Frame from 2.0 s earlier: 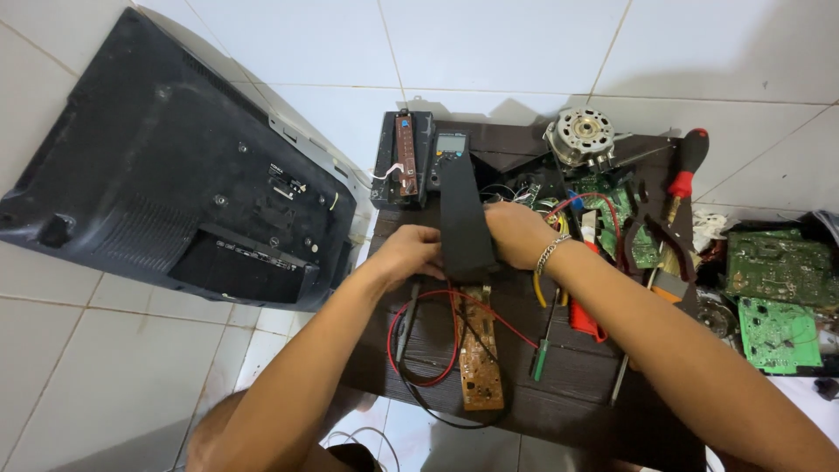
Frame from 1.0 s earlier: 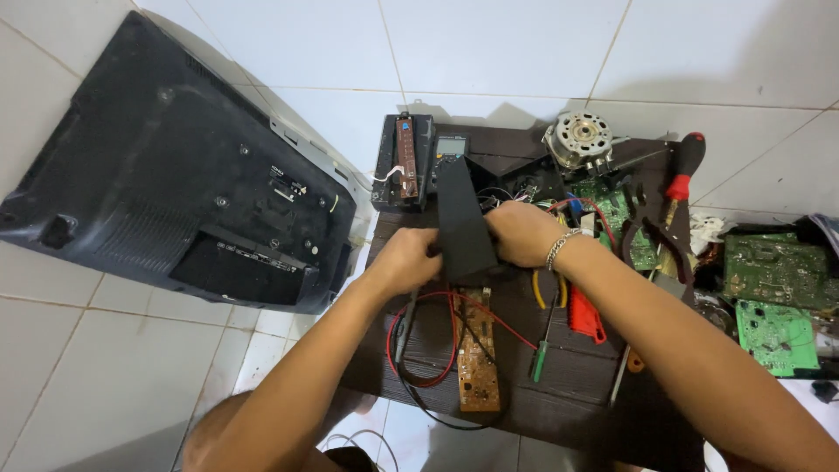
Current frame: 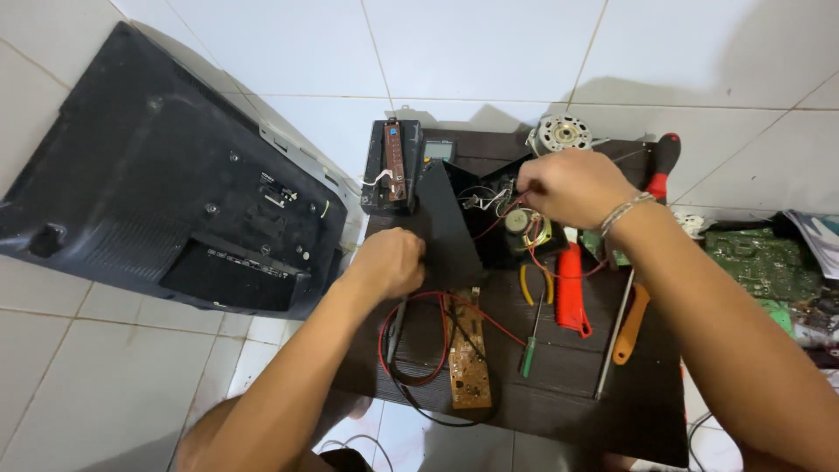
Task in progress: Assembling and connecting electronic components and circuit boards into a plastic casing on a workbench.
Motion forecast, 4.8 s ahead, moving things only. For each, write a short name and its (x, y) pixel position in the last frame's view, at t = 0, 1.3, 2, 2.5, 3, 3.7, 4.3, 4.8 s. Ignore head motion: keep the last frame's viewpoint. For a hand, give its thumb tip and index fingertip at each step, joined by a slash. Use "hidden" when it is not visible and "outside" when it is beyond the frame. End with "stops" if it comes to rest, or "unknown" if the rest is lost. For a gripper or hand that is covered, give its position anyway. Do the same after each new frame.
black plastic speaker casing: (446, 226) (471, 223) (489, 224) (507, 208) (526, 194) (509, 178) (492, 185) (492, 199)
green-trimmed speaker front panel: (522, 216) (522, 216) hidden hidden (477, 234) (486, 242) (504, 262) hidden
left hand: (415, 263)/(411, 264) (417, 267)/(411, 261) (432, 219)/(435, 210) (464, 221)/(464, 221) (377, 163)/(380, 167) (219, 161)/(324, 218) (494, 188)/(469, 193) (503, 201)/(463, 204)
right hand: (530, 198)/(528, 198) (478, 202)/(491, 205) (495, 172)/(510, 174) (509, 198)/(535, 177) (544, 199)/(558, 159) (548, 177)/(539, 153) (506, 211)/(500, 159) (512, 196)/(514, 200)

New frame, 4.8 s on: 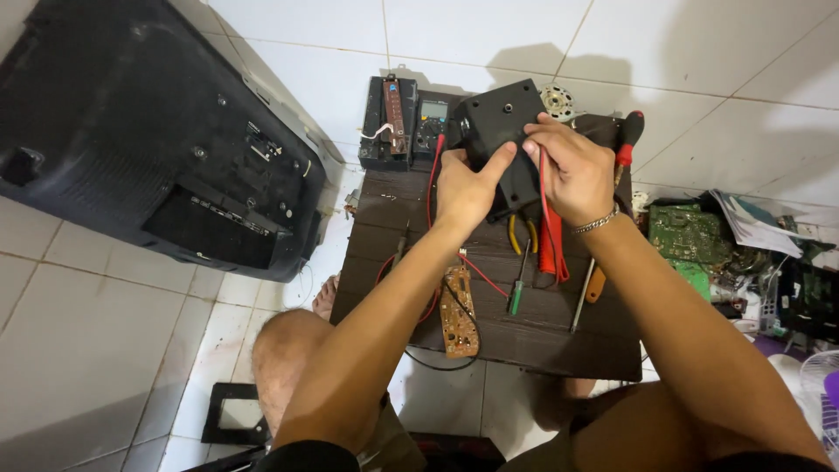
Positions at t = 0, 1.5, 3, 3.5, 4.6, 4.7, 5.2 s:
black plastic speaker casing: (503, 147) (476, 146) (489, 154) (492, 154) (506, 148) stops
green-trimmed speaker front panel: hidden (508, 208) (553, 123) (546, 134) (558, 133) stops
left hand: (519, 145)/(470, 155) (441, 144)/(454, 156) (451, 151)/(476, 145) (453, 151)/(464, 123) (472, 150)/(470, 91) (476, 151)/(473, 91) (479, 151)/(478, 88)
right hand: (526, 142)/(526, 147) (521, 175)/(533, 166) (543, 178)/(567, 161) (540, 187)/(562, 162) (560, 181)/(582, 116) stops

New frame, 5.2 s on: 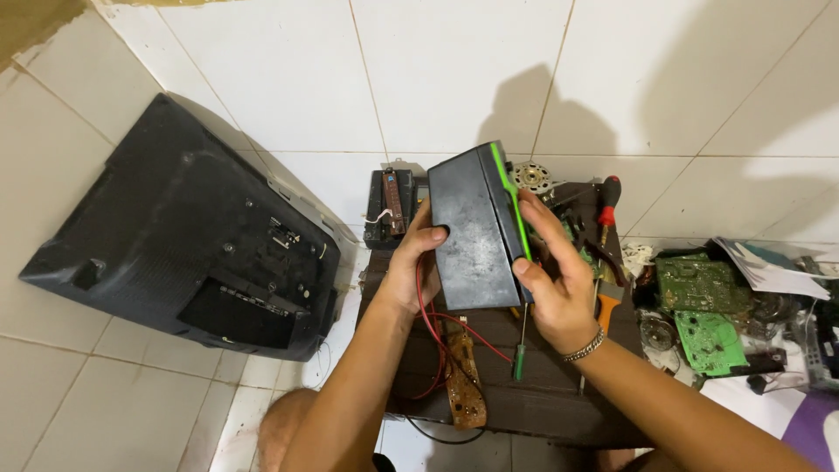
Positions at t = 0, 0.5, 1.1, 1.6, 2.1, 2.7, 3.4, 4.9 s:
black plastic speaker casing: (473, 231) (477, 222) (467, 221) (453, 202) (456, 195) (477, 206) (376, 85) (467, 137)
green-trimmed speaker front panel: (511, 216) (508, 200) hidden hidden (421, 181) (441, 186) (326, 83) (444, 145)
left hand: (449, 234)/(449, 181) (460, 213)/(426, 195) (457, 201)/(447, 187) (478, 210)/(410, 183) (481, 232)/(413, 184) (493, 246)/(437, 191) (415, 101)/(317, 79) (496, 154)/(436, 144)
right hand: (515, 256)/(524, 203) (514, 247)/(515, 192) (519, 216)/(512, 193) (482, 276)/(498, 246) (503, 231)/(500, 208) (501, 233)/(508, 229) (523, 281)/(492, 274) (501, 214)/(495, 203)

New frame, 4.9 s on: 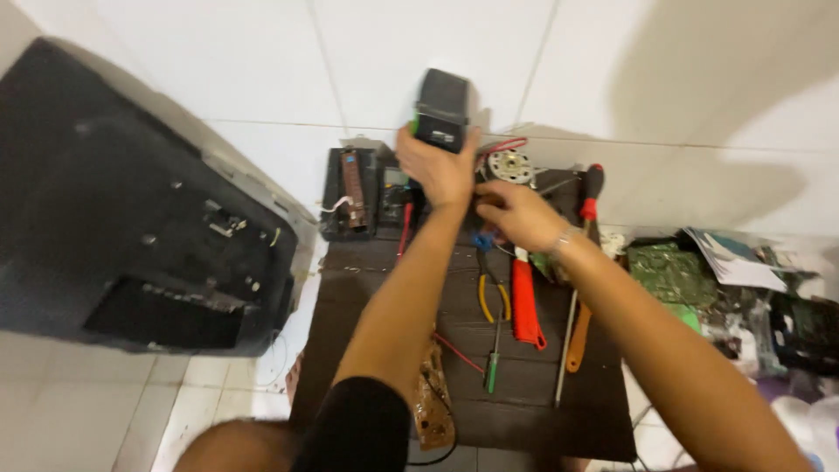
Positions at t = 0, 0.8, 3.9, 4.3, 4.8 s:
black plastic speaker casing: (443, 115) (455, 131) (447, 149) stops
green-trimmed speaker front panel: (416, 123) (426, 141) (419, 169) stops
narrow green and brown circuit board: (353, 187) (353, 187) (353, 187) (350, 186) (382, 217)
left hand: (475, 137)/(406, 122) (491, 157)/(417, 140) (366, 226)/(351, 212) (352, 221)/(348, 212) (376, 239)/(370, 230)
right hand: (479, 209)/(472, 195) (581, 383)/(563, 328) outside/(546, 456) outside/(479, 458) (486, 361)/(476, 327)

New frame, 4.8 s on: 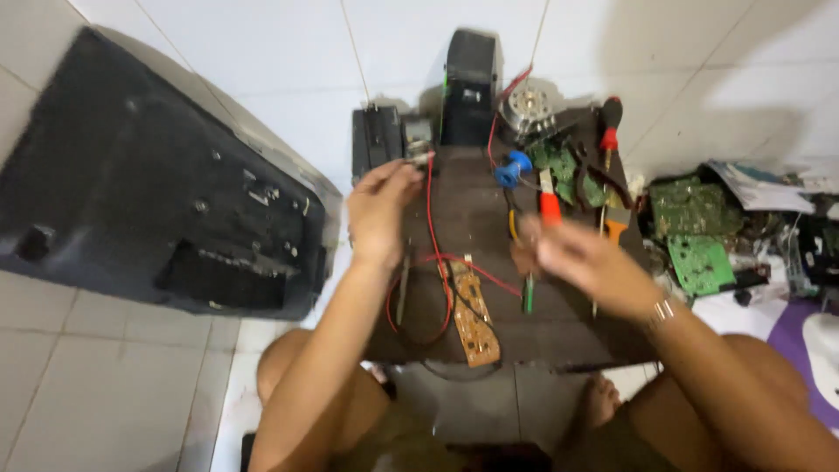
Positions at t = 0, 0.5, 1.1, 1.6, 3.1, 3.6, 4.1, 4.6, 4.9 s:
narrow green and brown circuit board: (417, 147) (499, 167) (495, 173) (501, 148) (476, 162) (480, 177) (475, 197) (448, 197) (471, 202)
orange and black soldering iron: hidden hidden hidden hidden hidden hidden (666, 304) (641, 317) (696, 326)
left hand: (415, 164)/(406, 159) (499, 221)/(489, 207) (484, 214)/(485, 207) (488, 208)/(485, 199) (487, 211)/(489, 202) (481, 223)/(482, 214) (483, 228)/(478, 220) (475, 235)/(471, 219) (495, 232)/(489, 225)
right hand: (531, 254)/(517, 233) (501, 198)/(494, 186) (489, 199)/(484, 174) (494, 203)/(491, 168) (492, 214)/(496, 182) (494, 217)/(502, 189) (759, 304)/(765, 288) (668, 334)/(649, 330) (730, 342)/(717, 347)

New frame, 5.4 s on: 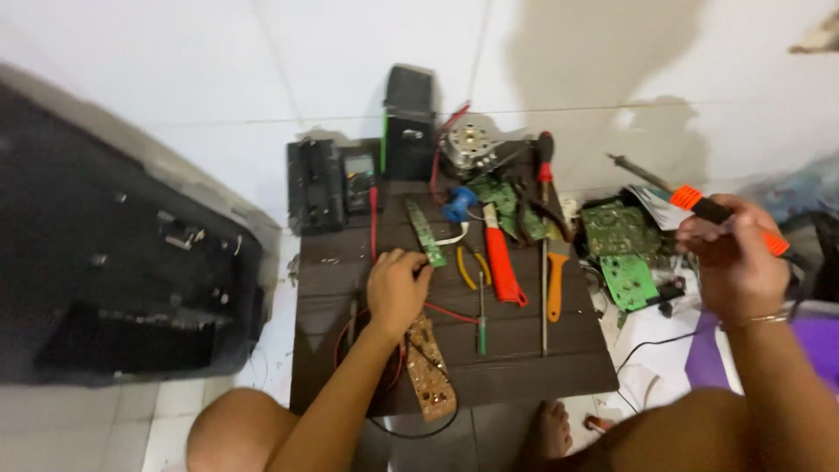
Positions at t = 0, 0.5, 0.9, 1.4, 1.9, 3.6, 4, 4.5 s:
narrow green and brown circuit board: (423, 232) (410, 213) (403, 213) (402, 213) (402, 210) (410, 217) stops
orange and black soldering iron: (705, 208) (751, 180) (704, 197) (515, 260) (512, 264) hidden (641, 310) (598, 312)
left hand: (429, 267)/(426, 262) (415, 249)/(413, 243) (421, 250)/(415, 244) (420, 250)/(415, 245) (419, 249)/(415, 244) (382, 221)/(382, 213) (297, 175)/(278, 174) (313, 198)/(273, 201)
right hand: (742, 220)/(722, 207) (785, 186)/(763, 166) (735, 199)/(715, 186) (517, 259)/(509, 244) (510, 263)/(502, 251) unknown

